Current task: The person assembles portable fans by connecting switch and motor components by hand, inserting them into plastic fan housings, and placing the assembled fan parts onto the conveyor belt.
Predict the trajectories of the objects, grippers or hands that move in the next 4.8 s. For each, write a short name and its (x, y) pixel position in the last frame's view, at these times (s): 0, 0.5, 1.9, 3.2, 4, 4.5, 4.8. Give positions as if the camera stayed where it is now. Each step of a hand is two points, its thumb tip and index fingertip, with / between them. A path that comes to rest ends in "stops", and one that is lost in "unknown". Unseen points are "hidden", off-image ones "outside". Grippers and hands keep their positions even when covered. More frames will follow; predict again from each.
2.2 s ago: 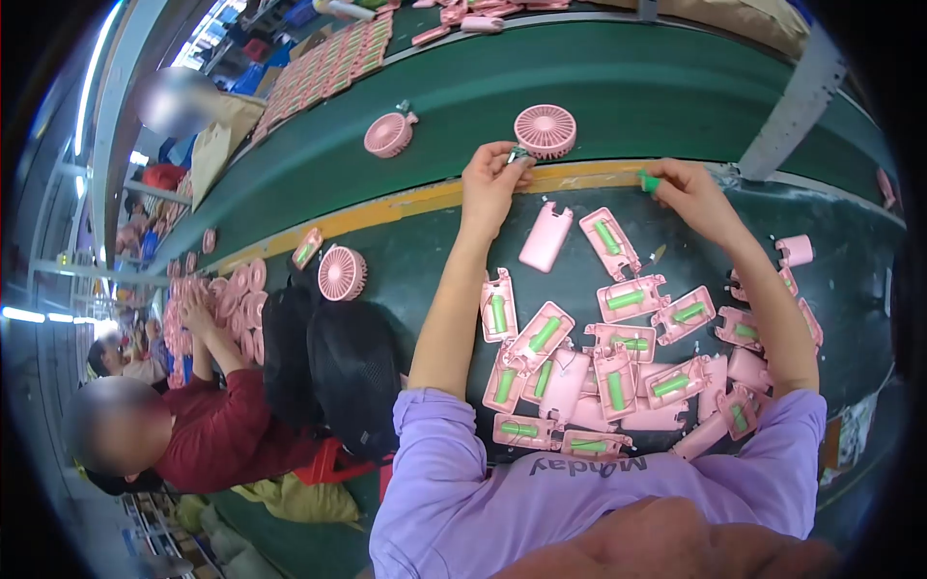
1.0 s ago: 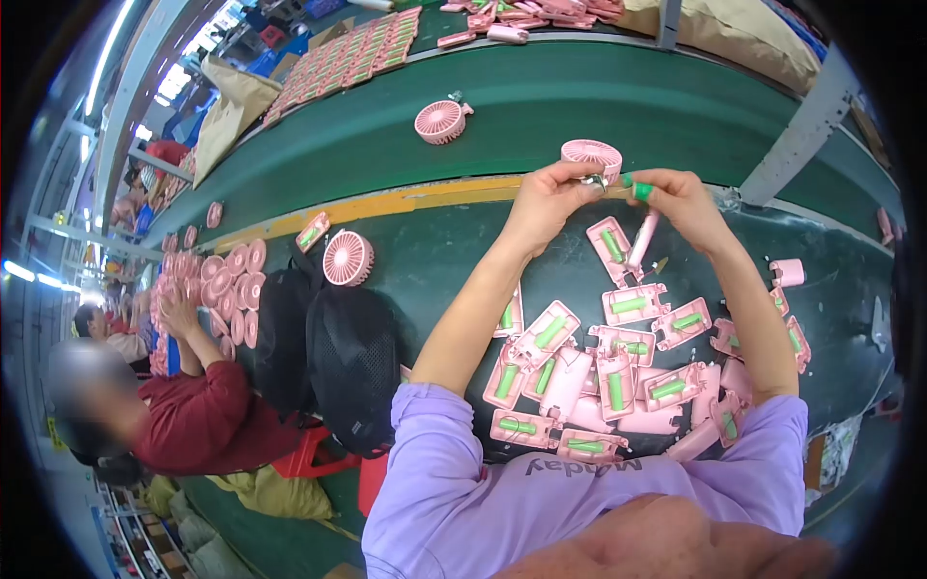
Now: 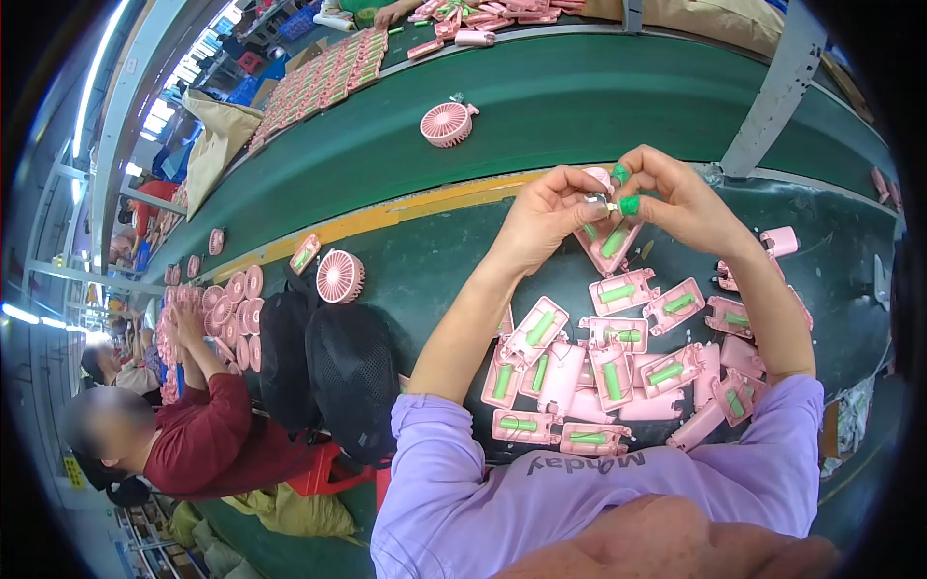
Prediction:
round pink fan head: (595, 179) (612, 149) (651, 114) stops
pink battery housing: (614, 240) (648, 133) (691, 124) stops
round pink fan head: (446, 124) (446, 124) (491, 164) (509, 175) (515, 175) stops
pink battery housing: (595, 246) (595, 246) (629, 184) (593, 212) (595, 205) (607, 212) (615, 217)
pink battery housing: (621, 292) (621, 292) (634, 241) (609, 255) (616, 252) (602, 261) (578, 255)
left hand: (601, 210)/(602, 192) (562, 143)/(549, 122) (523, 189)/(514, 182) (596, 230)/(588, 216) (592, 232)/(588, 223) (597, 228)/(589, 220) (598, 232)/(592, 227)
right hand: (630, 205)/(621, 182) (645, 102)/(637, 92) (644, 198)/(627, 182) (617, 221)/(607, 197) (621, 208)/(615, 205) (621, 205)/(610, 204) (649, 178)/(635, 179)

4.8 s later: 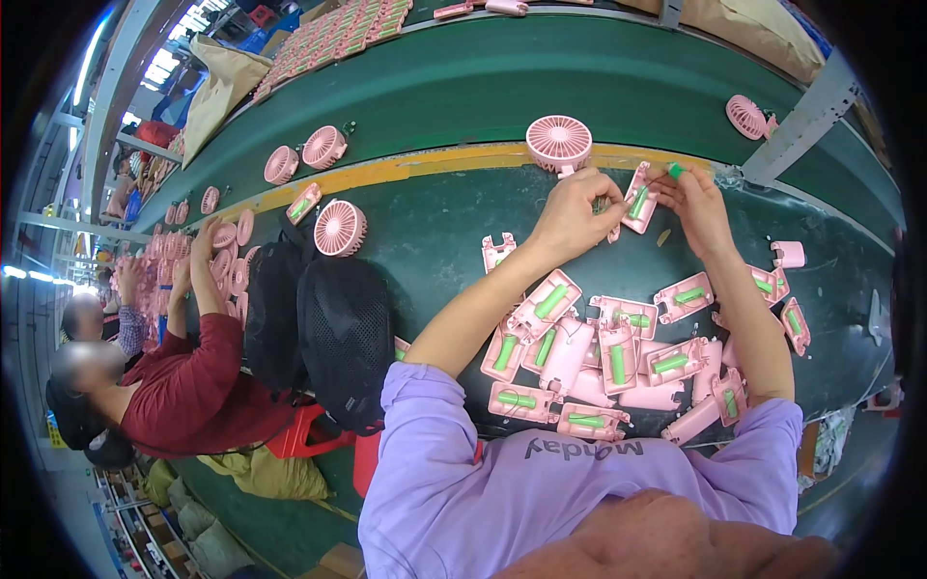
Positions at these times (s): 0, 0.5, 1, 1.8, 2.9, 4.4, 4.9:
round pink fan head: (559, 143) (574, 144) (585, 153) (562, 157) (703, 123) stops
pink battery housing: (639, 200) (656, 229) (659, 228) (655, 216) (716, 106) stops
pink battery housing: (611, 224) (611, 224) (611, 224) (611, 224) (651, 198) (645, 187) (670, 110)
round pink fan head: (324, 146) (324, 146) (324, 146) (324, 146) (395, 125) (588, 121) (743, 141)
round pink fan head: (281, 165) (281, 165) (281, 165) (281, 165) (281, 165) (281, 165) (373, 134)
left hand: (622, 212)/(617, 206) (616, 194)/(619, 172) (627, 196)/(628, 177) (622, 193)/(615, 170) (450, 125)/(440, 115) (612, 166)/(606, 136) (416, 123)/(412, 113)
right hand: (677, 168)/(663, 166) (648, 188)/(637, 189) (650, 183)/(640, 198) (638, 177)/(640, 191) (675, 180)/(658, 161) (635, 147)/(625, 144) (666, 150)/(655, 123)

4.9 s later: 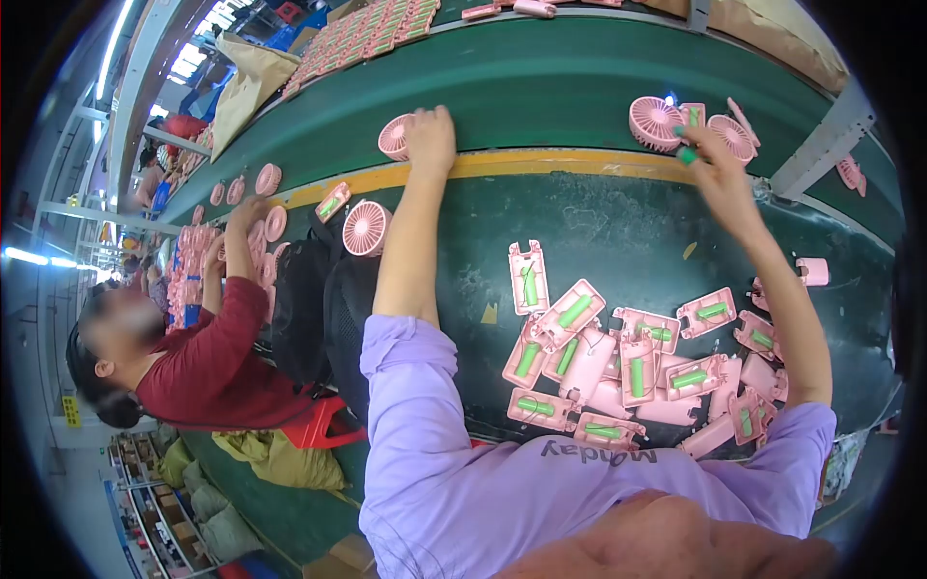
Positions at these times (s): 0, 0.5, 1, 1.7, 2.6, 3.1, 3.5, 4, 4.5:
round pink fan head: (401, 138) (436, 139) (560, 140) (646, 159) (647, 165) (647, 145) (675, 166) stops
pink battery housing: (529, 279) (519, 284) (672, 212) (678, 235) (684, 243) (699, 133) (702, 142) stops
pink battery housing: (571, 313) (571, 313) (571, 313) (571, 313) (571, 313) (571, 313) (571, 313) (640, 239) (656, 234)
round pink fan head: (366, 229) (366, 229) (366, 229) (366, 229) (366, 229) (366, 229) (366, 229) (364, 234) (384, 213)
left hand: (445, 126)/(441, 116) (498, 132)/(492, 124) (602, 160)/(602, 145) (632, 207)/(640, 185) (642, 224)/(648, 203) (540, 154)/(511, 118) (445, 168)/(414, 163) (415, 193)/(383, 185) (432, 179)/(422, 167)
right hand: (694, 161)/(683, 134) (541, 258)/(533, 255) (660, 169)/(648, 168) (662, 211)/(653, 209) (675, 234)/(670, 223) (723, 120)/(718, 106) (603, 308)/(574, 276) (655, 251)/(643, 223) (686, 266)/(674, 246)

